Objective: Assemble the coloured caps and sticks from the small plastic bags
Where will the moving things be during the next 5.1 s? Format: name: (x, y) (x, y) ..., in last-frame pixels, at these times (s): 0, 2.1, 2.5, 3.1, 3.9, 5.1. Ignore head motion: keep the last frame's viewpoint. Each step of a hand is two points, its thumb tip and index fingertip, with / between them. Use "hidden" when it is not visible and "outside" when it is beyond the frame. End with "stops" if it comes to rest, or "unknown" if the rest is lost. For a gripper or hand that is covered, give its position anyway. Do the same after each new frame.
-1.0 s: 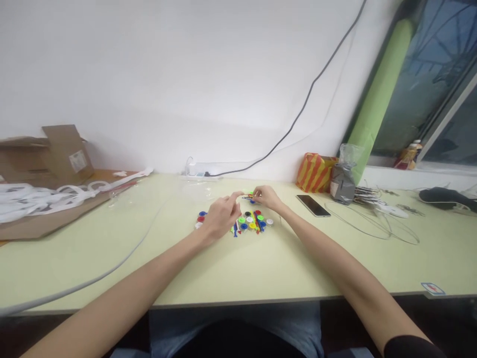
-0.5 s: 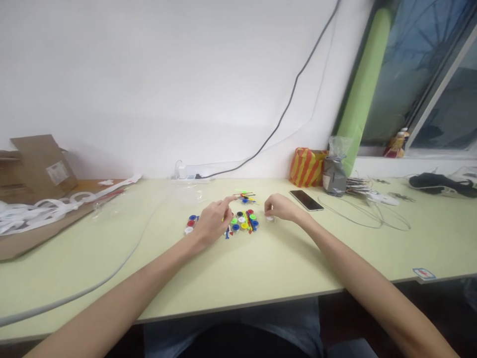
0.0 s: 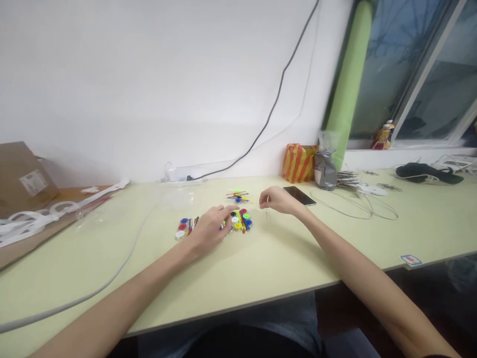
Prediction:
white plastic stick: (266, 212) (270, 215) (268, 215) (269, 214) (234, 197) (230, 209)
right hand: (261, 208)/(262, 208) (264, 204)/(261, 204) (266, 206)/(263, 207) (268, 214)/(264, 213) (239, 204)/(239, 204) (229, 207)/(227, 208)

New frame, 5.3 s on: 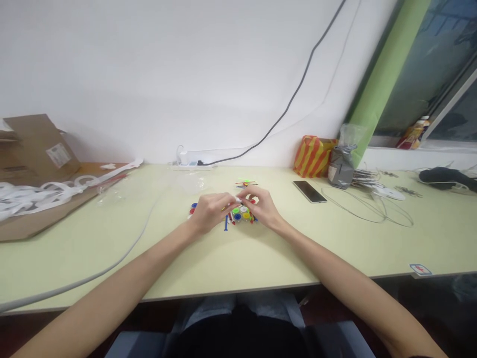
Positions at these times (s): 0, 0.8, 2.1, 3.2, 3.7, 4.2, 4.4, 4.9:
clear plastic bag: (190, 181) (190, 181) (190, 181) (190, 181) (190, 181) (178, 181) (193, 176) (233, 185)
white plastic stick: (239, 199) (237, 200) (234, 204) (265, 186) stops
white plastic cap: (238, 199) (235, 200) (234, 204) (265, 188) stops
left hand: (237, 204)/(235, 205) (236, 201)/(231, 199) (237, 208)/(231, 209) (199, 188)/(203, 176) (188, 189)/(191, 182) (185, 187)/(187, 188) (186, 181)/(195, 178) (211, 190)/(225, 191)
right hand: (239, 198)/(237, 199) (237, 202)/(235, 197) (243, 206)/(239, 211) (274, 187)/(272, 188) (270, 189)/(264, 188) (272, 189)/(264, 185) (272, 186)/(263, 180) (248, 187)/(243, 167)

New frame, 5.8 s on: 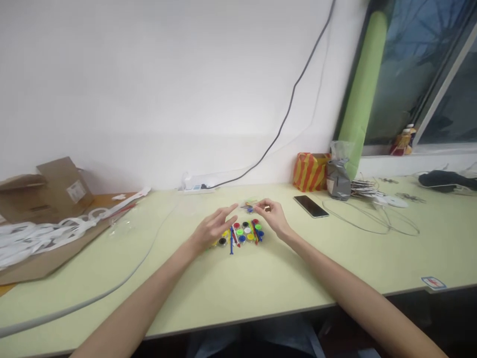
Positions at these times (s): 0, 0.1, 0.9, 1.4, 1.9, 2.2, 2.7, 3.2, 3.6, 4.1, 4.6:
clear plastic bag: (243, 210) (241, 206) (230, 212) (239, 227) (244, 236) (235, 221) (229, 219) (229, 213) (233, 222) (232, 207) (225, 207)
white plastic stick: (265, 207) (265, 207) (265, 207) (265, 207) (265, 207) (266, 207) (266, 206) (251, 205) hidden hidden hidden
white plastic cap: (265, 208) (265, 208) (265, 208) (265, 208) (265, 208) (266, 207) (266, 206) (251, 206) hidden hidden hidden
left hand: (227, 223)/(241, 219) (221, 219)/(237, 211) (222, 217)/(237, 202) (228, 224)/(250, 212) (232, 240)/(253, 213) (226, 228)/(230, 196) (225, 219)/(225, 199) (222, 216)/(224, 195) (235, 223)/(233, 198) (223, 213)/(224, 192) (233, 216)/(232, 200)
right hand: (253, 207)/(255, 210) (255, 206)/(256, 209) (239, 228)/(231, 227) (236, 240)/(226, 228) (232, 256)/(226, 244) (254, 214)/(248, 211) (274, 207)/(275, 210) (264, 203)/(257, 205) (238, 232)/(226, 221) (255, 210)/(248, 199) (264, 211)/(264, 208)

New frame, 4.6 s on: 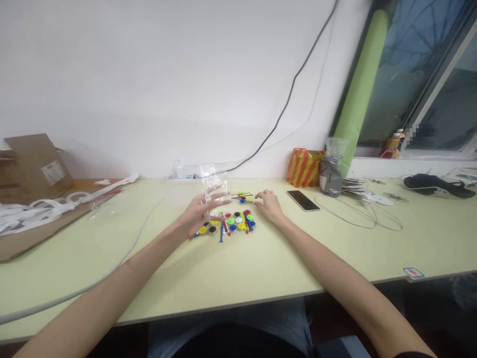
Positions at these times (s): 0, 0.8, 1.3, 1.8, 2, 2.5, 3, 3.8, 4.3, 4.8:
clear plastic bag: (215, 189) (225, 204) (232, 232) (234, 225) (233, 225) (234, 227) (233, 229) (227, 208) (226, 212) (227, 216)
yellow stick with cap: (249, 199) (263, 185) (251, 194) (256, 191) (254, 192) (236, 213) (236, 225) (224, 218) (223, 221) (226, 225)
blue stick with cap: (242, 201) (242, 201) hidden hidden hidden hidden hidden (252, 197) (269, 174) (245, 202)
left hand: (224, 202)/(224, 187) (233, 215)/(236, 207) (234, 236)/(247, 219) (233, 235)/(244, 218) (233, 234)/(244, 218) (235, 234)/(246, 217) (236, 232)/(247, 218) (233, 210)/(232, 202) (233, 212)/(231, 202) (235, 218)/(236, 203)
right hand: (256, 203)/(256, 200) (274, 182)/(272, 185) (267, 179)/(263, 185) (267, 179)/(265, 185) (264, 180)/(262, 185) (247, 197)/(249, 202) (248, 194)/(242, 201) (253, 203)/(251, 198) (279, 175)/(275, 180) (252, 190)/(247, 197)

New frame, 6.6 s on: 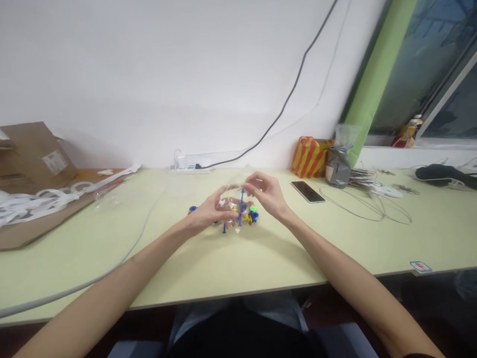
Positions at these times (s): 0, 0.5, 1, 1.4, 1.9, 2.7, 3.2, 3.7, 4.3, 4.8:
clear plastic bag: (233, 207) (229, 188) (229, 180) (224, 179) (225, 183) (227, 193) (224, 200) (212, 203) (205, 202) (209, 204)
yellow stick with cap: (233, 212) (229, 195) (226, 191) (220, 189) (219, 191) (218, 196) (213, 198) (208, 201) hidden hidden
blue stick with cap: (242, 206) (237, 192) (236, 189) (231, 188) (232, 190) (224, 191) (225, 204) (220, 203) (212, 200) (215, 204)
black stick with cap: hidden hidden hidden hidden hidden hidden (248, 187) (246, 187) (224, 154) (216, 176)
left hand: (239, 214)/(240, 188) (234, 200)/(233, 203) (234, 203)/(238, 194) (233, 200)/(232, 195) (237, 210)/(238, 196) (233, 198)/(235, 196) (229, 195)/(225, 185) (210, 178)/(213, 179) (212, 177)/(212, 177) (198, 166)/(211, 164)
right hand: (243, 186)/(247, 188) (240, 197)/(244, 197) (234, 199)/(237, 207) (233, 199)/(237, 197) (240, 190)/(242, 195) (245, 187)/(245, 191) (255, 189)/(250, 187) (253, 187)/(250, 189) (228, 138)/(224, 147) (212, 160)/(210, 169)

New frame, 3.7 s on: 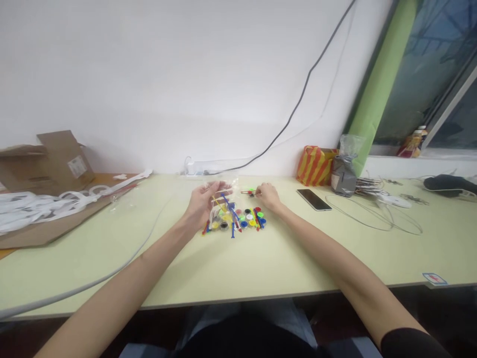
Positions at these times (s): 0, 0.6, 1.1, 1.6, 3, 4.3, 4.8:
clear plastic bag: (223, 206) (217, 205) (221, 206) (224, 207) (225, 213) hidden (243, 203)
blue stick with cap: (230, 207) (223, 203) (227, 206) (227, 207) (230, 223) hidden (251, 204)
black stick with cap: (253, 193) (236, 160) (228, 180) (229, 179) (233, 195) (248, 196) (261, 181)
left hand: (222, 182)/(224, 184) (225, 181)/(223, 182) (213, 170)/(224, 169) (215, 169)/(225, 168) (225, 175)/(239, 177) unknown
right hand: (260, 193)/(257, 194) (241, 145)/(237, 153) (226, 165)/(223, 173) (235, 169)/(225, 177) (234, 178)/(232, 183) (248, 201)/(246, 197) (259, 184)/(260, 179)

